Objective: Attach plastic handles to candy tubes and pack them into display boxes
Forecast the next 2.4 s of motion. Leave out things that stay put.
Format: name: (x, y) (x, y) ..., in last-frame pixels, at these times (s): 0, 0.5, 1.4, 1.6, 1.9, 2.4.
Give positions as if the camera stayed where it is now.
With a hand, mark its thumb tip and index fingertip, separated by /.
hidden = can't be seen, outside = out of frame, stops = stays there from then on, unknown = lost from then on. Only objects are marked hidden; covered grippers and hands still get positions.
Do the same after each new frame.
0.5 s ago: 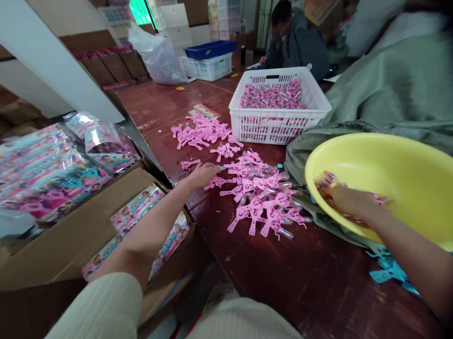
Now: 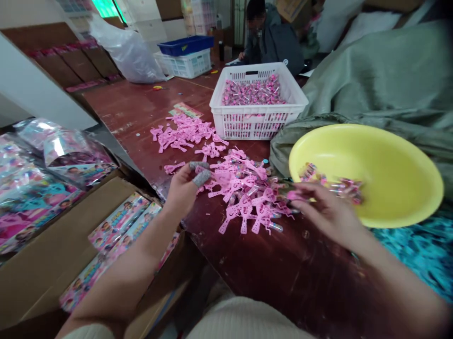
pink plastic handle: (198, 175) (260, 221) (268, 222) (275, 228) (269, 220) hidden
clear candy tube with pink cap: (292, 196) (275, 218) (284, 220) (285, 227) (281, 226) hidden
clear candy tube with pink cap: hidden hidden hidden hidden (320, 183) (294, 227)
left hand: (211, 174)/(207, 168) (257, 230)/(265, 230) (253, 229)/(267, 228) (261, 233)/(273, 233) (274, 224)/(275, 228) (285, 234)/(282, 227)
right hand: (294, 201)/(290, 189) (273, 226)/(264, 215) (286, 227)/(280, 218) (291, 219)/(290, 227) (311, 184)/(318, 182) (305, 231)/(297, 219)

